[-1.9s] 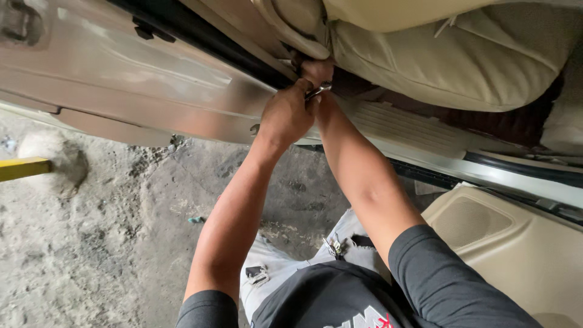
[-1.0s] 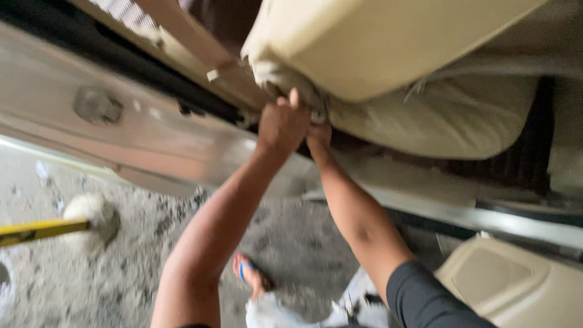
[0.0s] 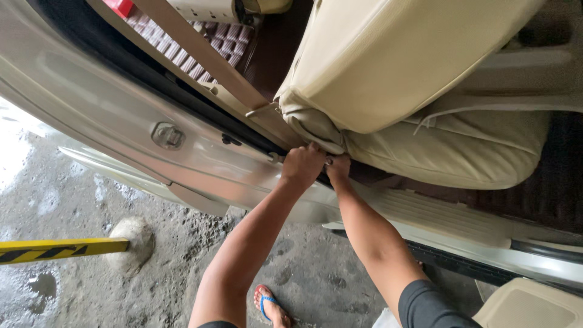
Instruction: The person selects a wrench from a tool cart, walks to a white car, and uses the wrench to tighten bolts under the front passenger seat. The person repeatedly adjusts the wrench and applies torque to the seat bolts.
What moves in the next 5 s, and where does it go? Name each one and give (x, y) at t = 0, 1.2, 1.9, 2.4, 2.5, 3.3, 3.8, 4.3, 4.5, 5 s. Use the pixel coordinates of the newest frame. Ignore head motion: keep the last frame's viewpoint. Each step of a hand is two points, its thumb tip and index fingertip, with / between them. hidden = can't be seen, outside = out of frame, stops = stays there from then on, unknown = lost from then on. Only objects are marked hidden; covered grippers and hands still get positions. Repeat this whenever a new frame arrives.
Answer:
silver combination wrench: (302, 159) (308, 168) (314, 157) stops
left hand: (317, 158)/(316, 158) (322, 166)/(321, 166) (325, 161)/(324, 163) (325, 157)/(325, 157) stops

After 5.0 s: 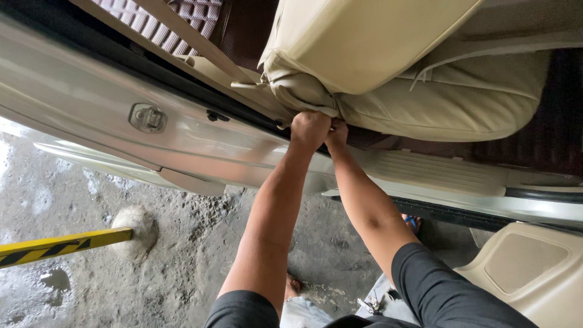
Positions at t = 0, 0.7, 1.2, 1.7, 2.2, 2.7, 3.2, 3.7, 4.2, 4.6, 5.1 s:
silver combination wrench: (306, 127) (306, 127) (306, 126) (306, 127) (307, 126) (307, 127) (306, 126) (307, 127) (308, 126) (303, 130) (289, 127)
left hand: (320, 122)/(321, 122) (319, 124)/(319, 124) (319, 124)/(320, 123) (318, 124)/(320, 123) (320, 122)/(321, 122) (320, 123)/(321, 123) (321, 123)/(321, 124) (322, 122)/(323, 122) (321, 123)/(321, 123) (317, 124)/(317, 125) (304, 119)/(304, 123)
right hand: (319, 118)/(323, 119) (319, 121)/(326, 124) (318, 122)/(325, 124) (331, 115)/(329, 113) (319, 121)/(323, 117) (326, 116)/(326, 112) (319, 119)/(322, 116) (332, 114)/(331, 111) (319, 119)/(323, 116) (317, 121)/(324, 117) (327, 118)/(329, 114)

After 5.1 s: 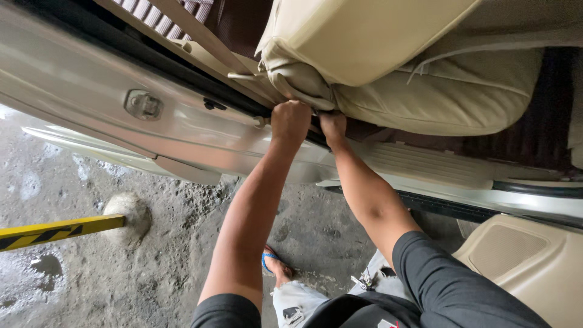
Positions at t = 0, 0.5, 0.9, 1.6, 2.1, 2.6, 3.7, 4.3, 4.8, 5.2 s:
right hand: (324, 109)/(326, 106) (314, 112)/(319, 109) (314, 116)/(316, 118) (317, 108)/(321, 103) (315, 108)/(319, 104) (316, 111)/(318, 112) (314, 105)/(319, 102) (313, 115)/(312, 108) (313, 112)/(314, 109) (314, 112)/(316, 112)

